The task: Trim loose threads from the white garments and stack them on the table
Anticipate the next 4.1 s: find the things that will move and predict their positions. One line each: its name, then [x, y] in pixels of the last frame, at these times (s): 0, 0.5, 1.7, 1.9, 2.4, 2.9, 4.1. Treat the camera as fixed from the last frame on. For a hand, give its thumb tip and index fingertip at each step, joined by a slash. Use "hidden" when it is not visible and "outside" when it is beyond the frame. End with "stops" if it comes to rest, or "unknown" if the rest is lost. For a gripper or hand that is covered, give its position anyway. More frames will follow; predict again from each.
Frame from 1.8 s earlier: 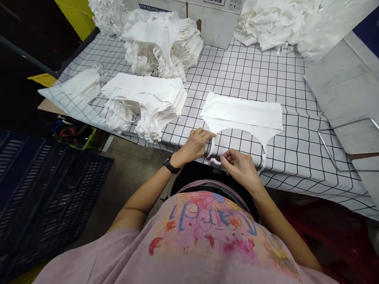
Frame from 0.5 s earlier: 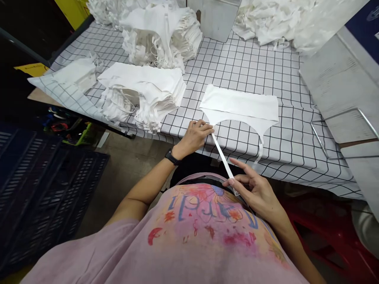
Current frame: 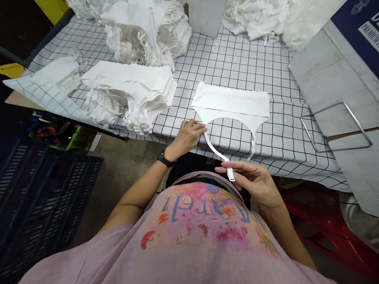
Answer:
left hand: [194, 134]/[207, 131] [196, 126]/[207, 123] [214, 105]/[213, 107] [214, 106]/[212, 109] [215, 104]/[211, 110] [214, 102]/[212, 110] [207, 118]/[217, 115]
right hand: [228, 171]/[220, 165] [226, 139]/[221, 141] [214, 100]/[212, 110] [212, 100]/[215, 111] [211, 102]/[213, 112] [213, 105]/[214, 112] [268, 155]/[262, 160]

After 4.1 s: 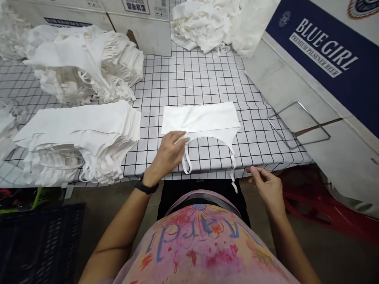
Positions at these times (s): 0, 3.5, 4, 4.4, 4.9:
white strapped camisole top: [201, 121] hidden [205, 127] [207, 127] [211, 124]
left hand: [181, 145]/[190, 139] [158, 80]/[158, 64] [229, 156]/[233, 151] [227, 154]/[232, 150] [234, 156]/[241, 149]

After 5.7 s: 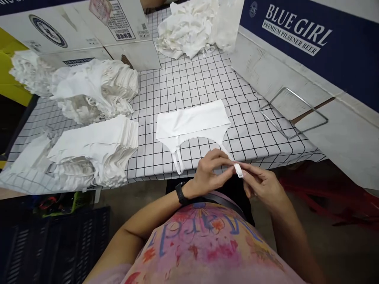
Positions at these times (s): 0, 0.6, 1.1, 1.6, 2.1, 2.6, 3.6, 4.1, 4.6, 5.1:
white strapped camisole top: [192, 123] [188, 118] [186, 110] [182, 108] [176, 109] [173, 110] [178, 117] [181, 124] [186, 125] [183, 125]
left hand: [234, 165]/[235, 165] [224, 154]/[224, 156] [204, 129]/[204, 130] [204, 125]/[204, 127] [202, 123]/[201, 131] [201, 123]/[201, 134] [204, 127]/[206, 132] [215, 151]/[218, 143] [166, 124]/[167, 117] [161, 120]/[160, 115]
right hand: [239, 169]/[231, 162] [225, 151]/[224, 151] [213, 135]/[214, 139] [204, 126]/[205, 129] [203, 126]/[204, 130] [203, 126]/[206, 130] [221, 156]/[225, 151] [234, 162]/[234, 159] unknown

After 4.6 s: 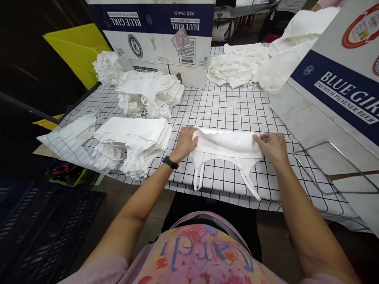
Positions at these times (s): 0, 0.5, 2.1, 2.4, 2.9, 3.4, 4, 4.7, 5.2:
white strapped camisole top: [226, 147] [222, 146] [144, 194] [110, 153] [138, 134] [141, 133] [125, 131] stops
left hand: [199, 137]/[200, 131] [194, 132]/[194, 128] [15, 192]/outside [38, 133]/[30, 124] [100, 118]/[103, 112] [111, 122]/[113, 117] [81, 127]/[90, 136] unknown

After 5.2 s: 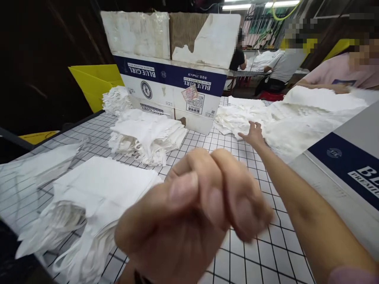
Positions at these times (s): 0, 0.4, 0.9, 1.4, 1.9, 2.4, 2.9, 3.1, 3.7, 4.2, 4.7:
white strapped camisole top: hidden [240, 128] [254, 144] [234, 226] [238, 164] [239, 184] [256, 222] [254, 210] [267, 173] outside outside
small bunch of white garments: hidden hidden [230, 126] [237, 146] [235, 153] [240, 166] [245, 180] [246, 169] [239, 167] [243, 160] [244, 168]
left hand: [148, 129]/[163, 173] [181, 120]/[182, 131] [211, 134]/[210, 139] [233, 159]/[227, 154] [228, 159]/[223, 153] [232, 159]/[225, 154] [239, 156]/[236, 154] [241, 159]/[237, 152] [243, 178]/[235, 162] [249, 186]/[250, 169] outside/[337, 247]
right hand: [239, 133]/[249, 121] [236, 130]/[239, 126] [254, 142]/[255, 144] [255, 219]/[250, 214] [238, 139]/[248, 135] [243, 165]/[244, 166] [269, 212]/[265, 201] [270, 178]/[273, 179] [293, 169]/[283, 164] outside outside

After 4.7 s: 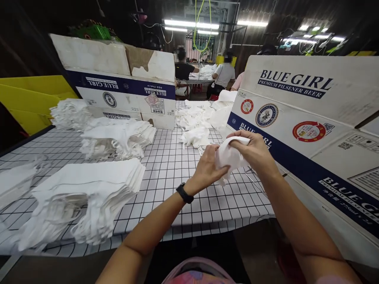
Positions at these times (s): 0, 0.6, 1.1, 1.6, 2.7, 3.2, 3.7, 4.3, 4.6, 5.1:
white strapped camisole top: [231, 156] [234, 180] [276, 185] [252, 220] [190, 191] [188, 191] [190, 190] [190, 190] [190, 193] [183, 200]
left hand: [227, 165]/[221, 148] [185, 173]/[182, 176] [234, 203]/[234, 184] [178, 189]/[179, 190] [200, 179]/[198, 179] [206, 176]/[199, 173] [207, 174]/[198, 170] [202, 173]/[200, 175] [206, 168]/[200, 169] [208, 175]/[197, 166]
right hand: [229, 141]/[228, 140] [244, 157]/[241, 155] [275, 163]/[266, 162] [274, 168]/[273, 160] [207, 174]/[208, 174] [208, 165]/[208, 166] [215, 149]/[215, 147] [219, 151]/[216, 149] [204, 156]/[201, 157] [198, 162]/[190, 169]

